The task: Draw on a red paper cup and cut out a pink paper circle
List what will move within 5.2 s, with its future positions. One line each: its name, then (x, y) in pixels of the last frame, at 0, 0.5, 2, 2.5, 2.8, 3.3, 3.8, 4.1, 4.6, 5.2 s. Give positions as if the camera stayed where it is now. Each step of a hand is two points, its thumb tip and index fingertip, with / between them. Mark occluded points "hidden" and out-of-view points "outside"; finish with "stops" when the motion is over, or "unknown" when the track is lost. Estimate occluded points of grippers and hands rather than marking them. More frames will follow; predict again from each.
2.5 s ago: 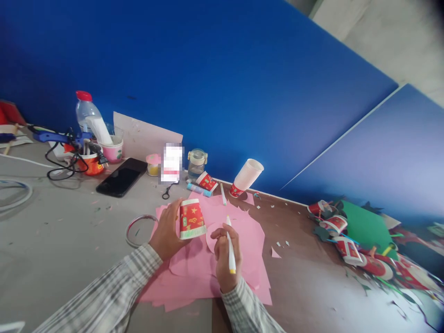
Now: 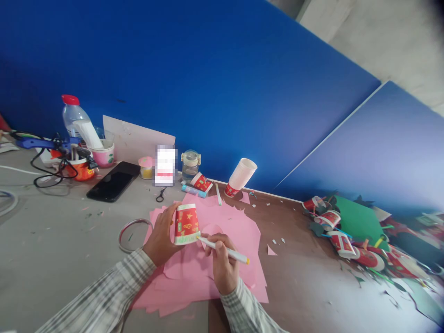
white marker with yellow end: (224, 250) (226, 248) (225, 245) (227, 243) (227, 244) (226, 244) (225, 244) (225, 244) (220, 254) (215, 253)
right hand: (220, 242)/(208, 242) (221, 240)/(211, 242) (221, 237)/(211, 243) (226, 234)/(215, 240) (224, 235)/(215, 239) (224, 236)/(213, 242) (224, 236)/(214, 242) (226, 235)/(215, 241) (214, 246)/(203, 246) (209, 245)/(199, 246)

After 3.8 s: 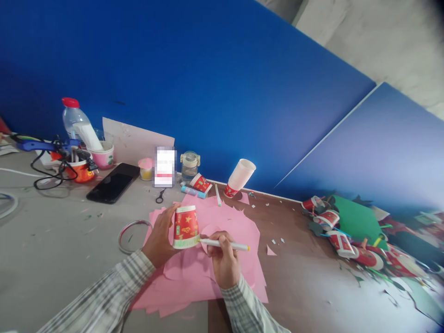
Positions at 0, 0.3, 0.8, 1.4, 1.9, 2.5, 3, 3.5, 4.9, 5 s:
white marker with yellow end: (224, 244) (225, 244) (219, 254) (215, 253) (214, 254) (214, 253) (214, 252) (214, 255) stops
right hand: (223, 236)/(213, 242) (225, 235)/(215, 241) (214, 246)/(203, 246) (208, 245)/(198, 247) (207, 247)/(196, 247) (206, 245)/(197, 247) (207, 244)/(198, 247) (205, 247)/(196, 248) (202, 249)/(194, 249) (202, 249)/(194, 250)

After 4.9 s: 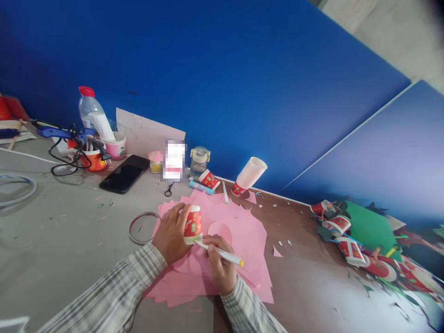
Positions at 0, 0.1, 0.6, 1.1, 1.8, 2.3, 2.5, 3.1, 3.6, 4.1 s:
white marker with yellow end: (220, 253) (221, 252) (221, 250) (230, 247) (214, 245) (212, 245) (218, 244) (225, 256) stops
right hand: (211, 245)/(203, 244) (211, 245)/(203, 245) (212, 245)/(203, 244) (219, 237)/(215, 229) (206, 242)/(205, 228) (208, 243)/(204, 230) (212, 242)/(209, 230) (221, 248)/(207, 239) (213, 246)/(204, 244) (214, 245)/(204, 245)

